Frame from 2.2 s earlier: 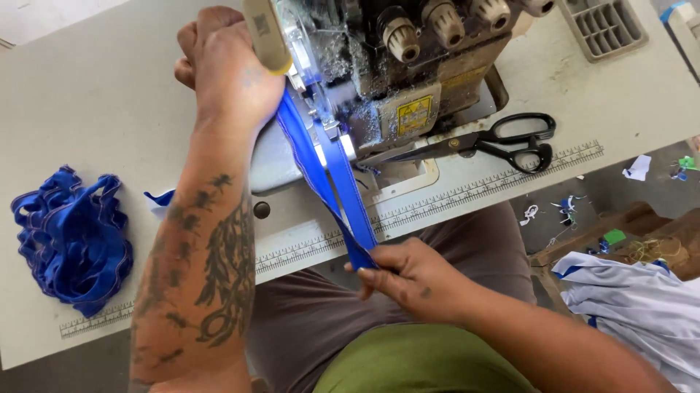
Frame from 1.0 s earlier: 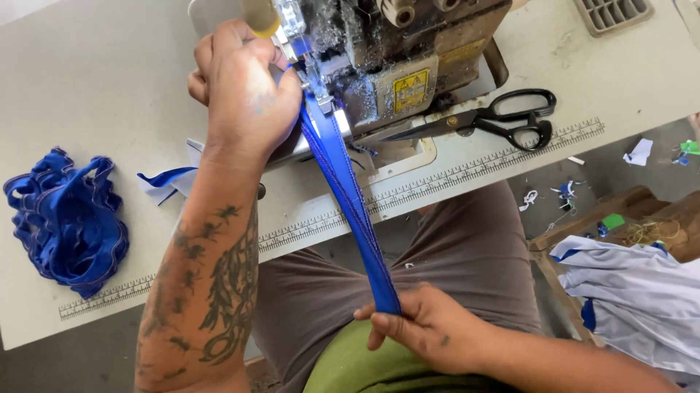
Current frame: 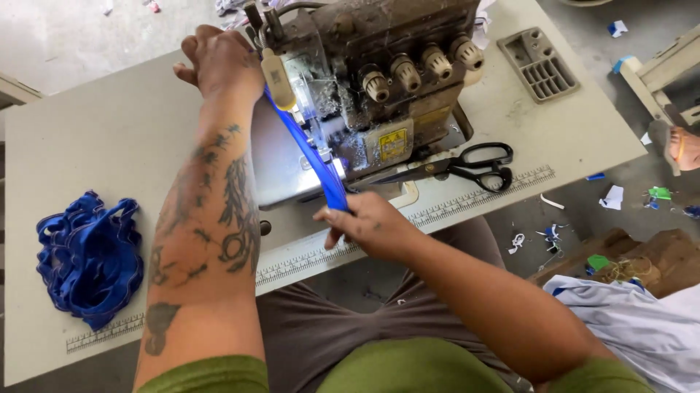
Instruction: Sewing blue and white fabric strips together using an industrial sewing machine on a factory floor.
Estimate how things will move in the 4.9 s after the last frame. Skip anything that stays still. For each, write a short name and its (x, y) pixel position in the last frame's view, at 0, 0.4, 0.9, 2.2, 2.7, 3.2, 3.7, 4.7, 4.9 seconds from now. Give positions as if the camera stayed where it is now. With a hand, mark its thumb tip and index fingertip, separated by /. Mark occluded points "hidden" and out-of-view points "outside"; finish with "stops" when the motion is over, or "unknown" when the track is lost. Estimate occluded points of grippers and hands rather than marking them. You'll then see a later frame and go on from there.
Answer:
blue fabric band with stitched edge: (315, 158) (331, 197) (337, 213) (335, 207) (328, 189) (301, 160) (332, 202) (316, 166) (304, 154)
left hand: (240, 63)/(255, 59) (297, 135)/(289, 121) (290, 136)/(295, 131) (291, 129)/(296, 131) (270, 105)/(278, 101) (222, 97)/(232, 79) (289, 127)/(291, 127) (247, 76)/(262, 72) (222, 102)/(225, 86)
right hand: (325, 212)/(314, 220) (339, 262)/(325, 263) (358, 314)/(354, 329) (350, 299)/(334, 292) (345, 273)/(330, 265) (321, 216)/(310, 216) (354, 311)/(338, 303) (332, 236)/(323, 249) (323, 221)/(314, 223)

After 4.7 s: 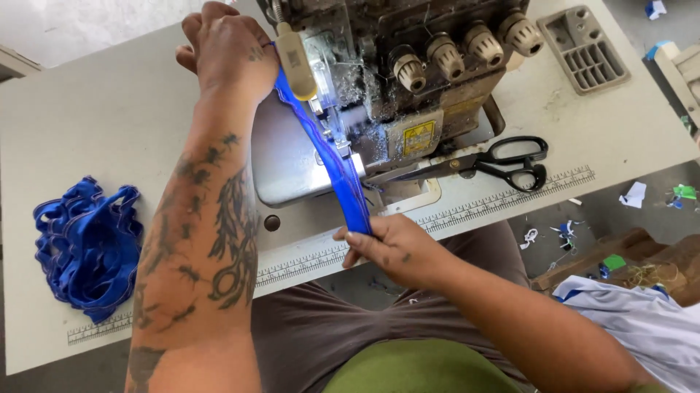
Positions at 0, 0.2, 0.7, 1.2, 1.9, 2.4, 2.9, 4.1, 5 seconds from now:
blue fabric band with stitched edge: (330, 158) (318, 145) (352, 204) (338, 179) (347, 201) (340, 178) (277, 159) (309, 143) (126, 228)
black scissors: (472, 163) (472, 163) (472, 163) (472, 163) (472, 163) (472, 163) (472, 163) (420, 320) (379, 284)
left hand: (257, 54)/(273, 50) (229, 84)/(232, 66) (312, 113)/(312, 110) (274, 88)/(292, 76) (308, 128)/(309, 127) (273, 111)/(299, 87) (223, 83)/(229, 72) (316, 156)/(288, 105) (84, 183)/(91, 190)
right hand: (347, 237)/(336, 249) (339, 220)/(328, 221) (373, 327)/(357, 315) (357, 265)/(349, 275) (362, 304)/(350, 296) (357, 266)/(342, 261) (264, 241)/(258, 207) (472, 356)/(445, 279) (423, 352)/(415, 272)

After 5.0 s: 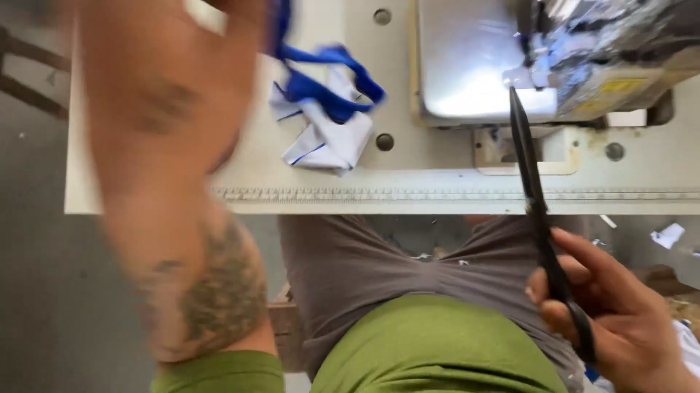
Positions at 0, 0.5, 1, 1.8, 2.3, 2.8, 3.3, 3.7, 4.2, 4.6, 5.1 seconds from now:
black scissors: (541, 235) hidden hidden (645, 162) stops
blue and white fabric strip: (323, 120) (322, 114) (321, 63) (479, 243) (518, 288) (565, 285) (538, 280) (544, 267) (533, 273) (528, 276) (525, 280)
left hand: (296, 5)/(298, 19) (318, 147)/(327, 133) (304, 34)/(299, 53) (452, 244)/(468, 224) (470, 290)/(470, 245) (539, 319)/(529, 306) (530, 291)/(505, 289) (532, 286)/(501, 282) (548, 289)/(505, 281) (535, 258)/(513, 272) (532, 255)/(521, 267)

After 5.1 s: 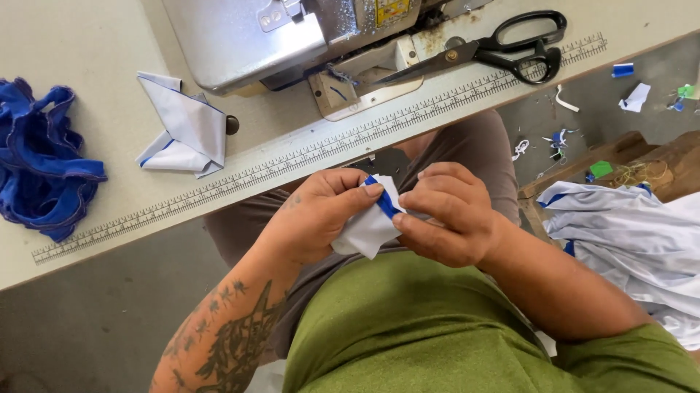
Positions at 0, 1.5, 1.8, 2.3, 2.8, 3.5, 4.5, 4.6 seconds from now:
blue and white fabric strip: (374, 216) (355, 199) (355, 232) (328, 215) (353, 239) (351, 234) (366, 184) (359, 190)
left hand: (383, 188)/(379, 203) (370, 210)/(362, 196) (351, 234)/(342, 237) (300, 216)/(290, 228) (330, 241)/(324, 242) (340, 249)/(332, 252) (294, 201)/(317, 209) (307, 200)/(305, 207)
right hand: (397, 225)/(395, 225) (372, 204)/(366, 202) (364, 237)/(318, 186) (349, 259)/(338, 181) (388, 229)/(371, 224) (366, 244)/(380, 242) (412, 186)/(408, 191) (419, 184)/(421, 189)

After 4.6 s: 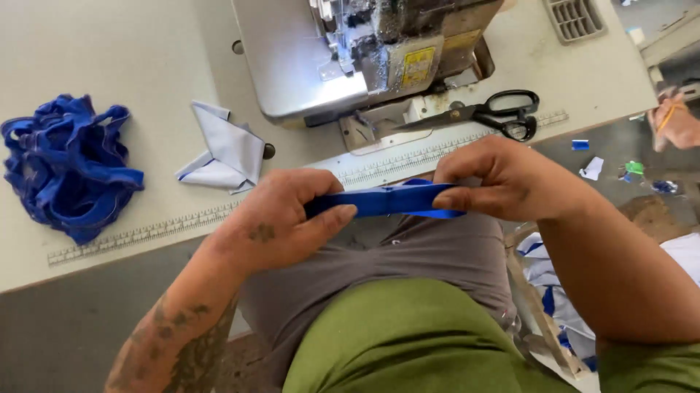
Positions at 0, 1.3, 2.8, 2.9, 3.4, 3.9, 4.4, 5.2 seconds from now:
blue and white fabric strip: (388, 201) (334, 136) (314, 85) (320, 101) (342, 118) (353, 123) (355, 120) (325, 86)
left hand: (344, 206)/(340, 213) (298, 98)/(286, 111) (319, 153)/(295, 123) (313, 171)/(298, 164) (349, 184)/(346, 199) (373, 192)/(358, 217) (372, 192)/(368, 183) (271, 128)/(286, 118)
right hand: (437, 197)/(438, 203) (384, 157)/(383, 167) (355, 110)/(349, 125) (357, 112)/(348, 123) (372, 187)/(381, 132) (395, 218)/(388, 150) (379, 216)/(365, 187) (365, 132)/(343, 121)

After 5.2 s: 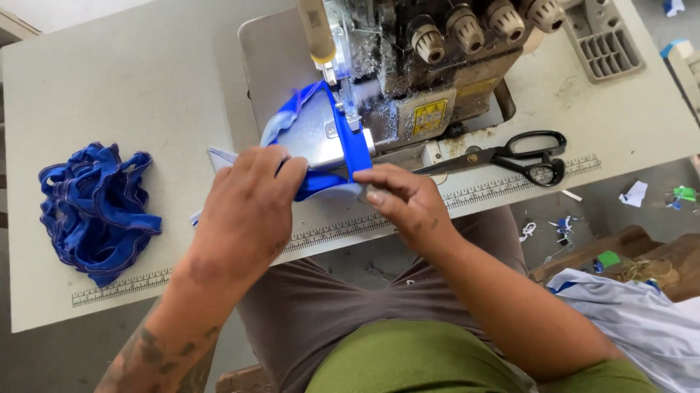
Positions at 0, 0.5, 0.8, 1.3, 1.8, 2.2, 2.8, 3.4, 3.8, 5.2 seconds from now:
blue and white fabric strip: (334, 147) (350, 179) (355, 185) (360, 185) (363, 184) (343, 158) (337, 143) (300, 147) (297, 134) (334, 137)
left hand: (279, 189)/(294, 179) (353, 255)/(327, 268) (362, 260)/(345, 265) (366, 268)/(367, 277) (337, 170)/(353, 172) (286, 173)/(316, 159) (290, 175)/(288, 183) (269, 165)/(235, 166) (267, 131)/(234, 130) (298, 120)/(299, 115)
right hand: (372, 196)/(352, 179) (378, 234)/(377, 172) (388, 263)/(395, 192) (400, 301)/(384, 229) (384, 283)/(369, 250) (370, 225)/(355, 205) (371, 180)/(349, 170) (361, 169)/(329, 160) (336, 174)/(330, 169) (363, 190)/(356, 186)

